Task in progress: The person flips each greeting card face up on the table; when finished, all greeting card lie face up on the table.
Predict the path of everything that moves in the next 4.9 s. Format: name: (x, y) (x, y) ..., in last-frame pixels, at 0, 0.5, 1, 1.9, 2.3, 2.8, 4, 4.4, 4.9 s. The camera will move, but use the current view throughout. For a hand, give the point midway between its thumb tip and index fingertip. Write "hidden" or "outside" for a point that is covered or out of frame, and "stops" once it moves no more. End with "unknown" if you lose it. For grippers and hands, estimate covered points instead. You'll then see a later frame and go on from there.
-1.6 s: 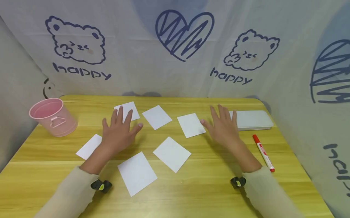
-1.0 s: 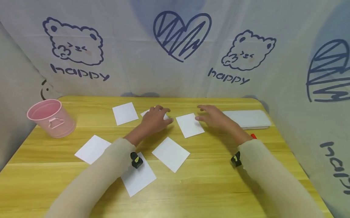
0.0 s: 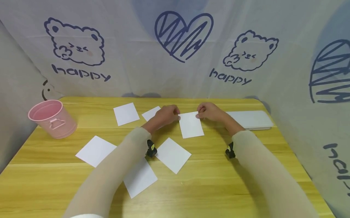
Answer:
dark floral greeting card with white back: (191, 125) (192, 124) (187, 132) (190, 125) (188, 139) (197, 106) (198, 121) stops
left hand: (179, 116) (179, 111) (180, 119) (178, 113) (185, 118) (176, 110) (183, 112) (183, 114) (171, 123)
right hand: (195, 114) (198, 111) (198, 121) (204, 116) (190, 121) (210, 106) (202, 112) (202, 114) (197, 126)

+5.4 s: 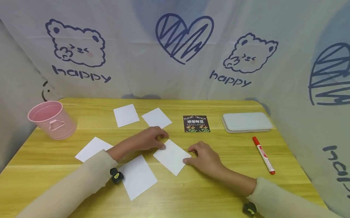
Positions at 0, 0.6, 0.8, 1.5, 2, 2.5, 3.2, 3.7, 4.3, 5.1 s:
white birthday greeting card: (172, 157) (173, 157) (175, 153) (172, 147) (183, 122) (183, 137) (198, 151) (201, 147) (198, 148) (198, 148)
left hand: (166, 141) (166, 142) (165, 137) (165, 128) (164, 124) (166, 129) (184, 139) (187, 136) (179, 128) (141, 115)
right hand: (184, 154) (185, 152) (187, 148) (188, 141) (198, 122) (194, 124) (205, 138) (207, 136) (202, 129) (160, 109)

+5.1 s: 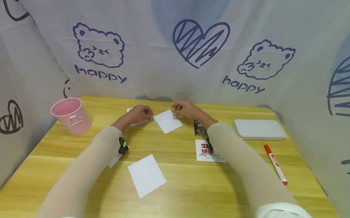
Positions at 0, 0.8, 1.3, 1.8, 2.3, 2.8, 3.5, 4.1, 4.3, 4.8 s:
white greeting card with red calligraphy: (168, 122) (168, 122) (166, 121) (166, 116) (173, 123) (180, 142) (189, 126) (179, 148) (182, 138) (185, 117)
left hand: (153, 116) (155, 116) (155, 115) (156, 109) (161, 110) (172, 125) (173, 121) (179, 129) (178, 124) (169, 118)
right hand: (171, 111) (168, 112) (169, 112) (171, 107) (179, 114) (189, 135) (198, 121) (184, 131) (188, 126) (200, 114)

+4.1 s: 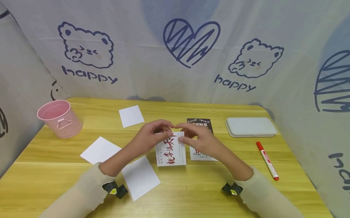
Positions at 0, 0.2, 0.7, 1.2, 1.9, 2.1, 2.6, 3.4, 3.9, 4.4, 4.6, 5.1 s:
white greeting card with red calligraphy: (171, 150) (173, 139) (177, 118) (176, 126) (172, 126) stops
white greeting card with red calligraphy: (141, 178) (141, 178) (141, 178) (141, 178) (141, 178) (141, 178) (141, 178) (141, 178) (140, 178) (139, 178) (140, 178) (143, 170)
left hand: (171, 129) (170, 124) (161, 118) (162, 117) (161, 116) (161, 117) (161, 118) (130, 157) (126, 169) (128, 167) (127, 166) (130, 157)
right hand: (176, 131) (181, 126) (192, 113) (186, 114) (181, 118) (181, 118) (181, 118) (148, 153) (143, 159) (145, 159) (146, 159) (149, 154)

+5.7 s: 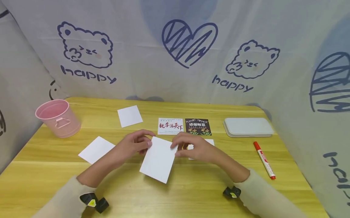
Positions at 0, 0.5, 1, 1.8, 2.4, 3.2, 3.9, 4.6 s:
white greeting card with red calligraphy: (159, 159) (167, 155) (176, 142) (178, 157) (184, 126) (173, 146) (170, 152) (172, 149)
left hand: (154, 138) (162, 133) (165, 136) (173, 133) (167, 127) (163, 134) (160, 139) (162, 139)
right hand: (172, 150) (181, 146) (188, 132) (179, 138) (197, 121) (185, 135) (180, 141) (181, 139)

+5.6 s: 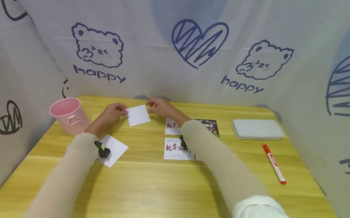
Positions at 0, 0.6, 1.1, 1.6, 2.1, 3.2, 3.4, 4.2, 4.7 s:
white greeting card with red calligraphy: (138, 115) (138, 115) (138, 115) (138, 116) (137, 114) (171, 144) (176, 148) (185, 124) (183, 146)
left hand: (129, 111) (129, 109) (130, 110) (130, 110) (128, 108) (166, 126) (172, 129) (170, 121) (178, 134)
right hand: (147, 109) (144, 106) (144, 107) (144, 108) (144, 105) (183, 134) (188, 137) (198, 123) (186, 128)

